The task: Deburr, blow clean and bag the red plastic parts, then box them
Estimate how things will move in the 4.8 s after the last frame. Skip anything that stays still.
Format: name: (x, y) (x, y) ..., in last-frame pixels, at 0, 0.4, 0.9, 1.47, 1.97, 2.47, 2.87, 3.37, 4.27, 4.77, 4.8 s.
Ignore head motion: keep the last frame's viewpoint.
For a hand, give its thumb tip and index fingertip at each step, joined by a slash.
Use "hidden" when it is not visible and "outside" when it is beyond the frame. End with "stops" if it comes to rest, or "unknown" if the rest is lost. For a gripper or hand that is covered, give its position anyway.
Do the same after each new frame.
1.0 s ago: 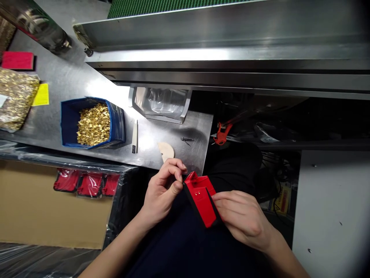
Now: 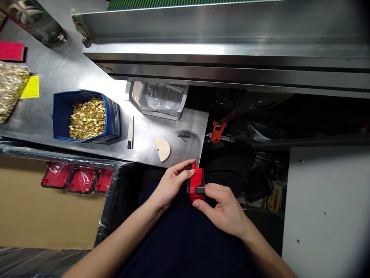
red plastic case with black rim: (197, 185) (198, 195) (198, 191) (197, 189) (196, 184) (197, 184) (204, 177) (184, 174) (157, 203) (165, 199) (166, 199)
beige half-round deburring pad: (163, 149) (163, 149) (163, 149) (163, 149) (163, 149) (163, 149) (163, 149) (163, 149) (179, 162) (171, 191) (174, 190)
left hand: (195, 170)/(198, 162) (200, 181)/(206, 178) (200, 177)/(206, 175) (202, 181)/(206, 172) (201, 184)/(204, 166) (197, 175)/(201, 170) (197, 199)/(193, 162) (170, 196)/(176, 155) (145, 179)/(162, 177) (160, 173)/(174, 174) (160, 173)/(174, 175)
right hand: (195, 201)/(196, 203) (197, 197)/(195, 199) (198, 191)/(192, 186) (200, 186)/(194, 183) (200, 180)/(193, 181) (199, 179)/(194, 185) (216, 164)/(209, 167) unknown

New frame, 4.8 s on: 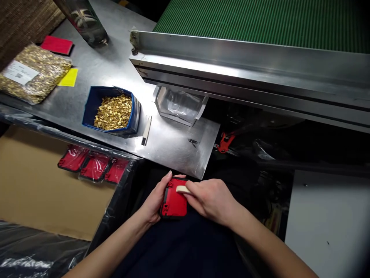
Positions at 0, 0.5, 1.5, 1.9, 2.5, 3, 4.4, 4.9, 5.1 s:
red plastic case with black rim: (175, 198) (180, 200) (181, 201) (180, 201) (179, 202) (178, 200) (166, 186) (168, 181) (173, 184)
beige half-round deburring pad: (183, 189) (191, 200) (182, 202) (185, 194) (183, 198) (179, 195) (179, 142) stops
orange air blow gun: (225, 142) (225, 142) (225, 142) (225, 142) (225, 142) (225, 142) (227, 141) (219, 162) (209, 191)
left hand: (172, 171)/(184, 176) (178, 169)/(190, 177) (180, 173)/(191, 181) (181, 173)/(191, 181) (180, 173)/(190, 180) (179, 172)/(189, 179) (152, 173)/(171, 171) (162, 173)/(169, 169) (165, 175)/(174, 168)
right hand: (184, 201)/(189, 200) (190, 203)/(198, 205) (188, 204)/(193, 206) (187, 204)/(191, 205) (185, 205)/(189, 206) (185, 202)/(188, 203) (230, 147)/(224, 143) (224, 156)/(218, 152) (218, 188)/(213, 182)

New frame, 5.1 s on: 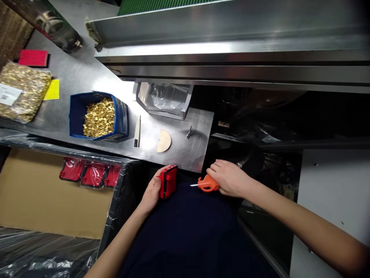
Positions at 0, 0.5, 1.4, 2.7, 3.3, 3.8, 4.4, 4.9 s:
red plastic case with black rim: (168, 182) (175, 182) (172, 183) (191, 162) (187, 161) stops
orange air blow gun: (208, 184) (208, 195) (223, 185) (222, 129) stops
small clear plastic bag: hidden hidden hidden hidden hidden (160, 101) (163, 101) (194, 129)
left hand: (157, 175)/(169, 167) (182, 190)/(172, 164) (174, 196)/(178, 166) (190, 158)/(188, 153) (175, 124)/(175, 121) (168, 94)/(165, 93) (159, 107)/(158, 115) (183, 139)/(180, 140)
right hand: (216, 181)/(211, 175) (215, 194)/(219, 191) (225, 187)/(233, 187) (238, 144)/(236, 135) (248, 150)/(247, 147) (247, 148)/(243, 150) (209, 142)/(205, 142) (193, 145)/(198, 143)

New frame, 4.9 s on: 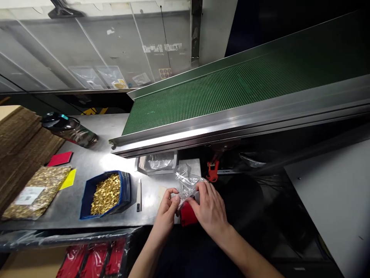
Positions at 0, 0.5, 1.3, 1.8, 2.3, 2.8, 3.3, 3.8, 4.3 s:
red plastic case with black rim: (188, 215) (188, 215) (187, 211) (210, 206) (198, 204) (201, 209) (201, 216) (202, 206) (201, 210)
small clear plastic bag: (186, 182) (195, 193) (160, 209) (182, 207) (190, 210) (198, 214) (197, 210) (197, 203) (200, 203)
left hand: (179, 194)/(178, 194) (180, 197)/(179, 194) (151, 210)/(147, 226) (171, 203)/(167, 222) unknown
right hand: (189, 196)/(193, 193) (201, 206)/(204, 218) (189, 214)/(184, 196) (213, 206)/(213, 205) (202, 208)/(202, 202) (207, 214)/(209, 213) (212, 224)/(210, 223) (204, 216)/(207, 214) (202, 220)/(198, 218)

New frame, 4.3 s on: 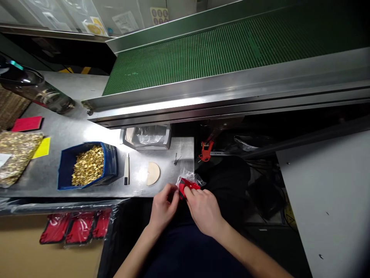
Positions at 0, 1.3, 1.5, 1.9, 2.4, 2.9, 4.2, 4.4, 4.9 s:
red plastic case with black rim: (188, 187) (180, 211) (180, 212) (179, 214) (182, 210) (180, 190) (179, 197) (179, 195) (177, 201)
small clear plastic bag: (188, 181) (181, 199) (181, 204) (178, 207) (180, 211) (179, 191) (176, 191) (177, 193) (181, 196)
left hand: (177, 191)/(177, 193) (167, 217)/(165, 226) (167, 228)/(164, 239) (165, 222)/(161, 235) (161, 219)/(151, 235) (162, 202)/(156, 216) (169, 199)/(168, 212) (177, 203)/(177, 213) (178, 199)/(177, 185)
right hand: (189, 196)/(185, 194) (190, 209)/(193, 215) (193, 218)/(196, 220) (192, 215)/(196, 219) (196, 211)/(202, 220) (195, 193)/(199, 199) (186, 203)/(183, 200) (187, 200)/(185, 201) (187, 193)/(184, 193)

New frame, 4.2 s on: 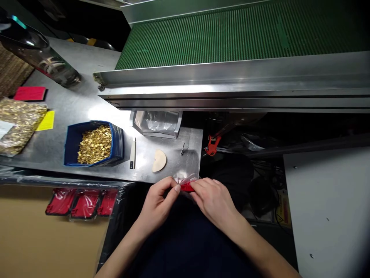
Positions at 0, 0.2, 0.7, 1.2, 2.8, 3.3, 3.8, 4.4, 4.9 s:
red plastic case with black rim: (187, 186) (187, 184) (184, 189) (180, 202) (177, 204) (173, 219) (177, 215) (189, 210) (193, 213)
small clear plastic bag: (185, 180) (185, 181) (188, 185) (183, 196) (177, 205) (173, 216) (176, 214) (190, 210) (192, 210)
left hand: (180, 187)/(177, 198) (187, 192)/(185, 201) (185, 188)/(184, 174) (181, 192)/(189, 186) (179, 193)/(185, 181) (179, 189)/(187, 194) (184, 190)/(191, 195) (185, 222)/(188, 192) (189, 184)/(196, 191)
right hand: (192, 192)/(189, 189) (193, 189)/(191, 190) (195, 183)/(192, 183) (191, 198)/(187, 174) (187, 189)/(182, 180) (190, 197)/(183, 197) (191, 204)/(188, 204) (204, 211)/(204, 215) (200, 207)/(200, 215)

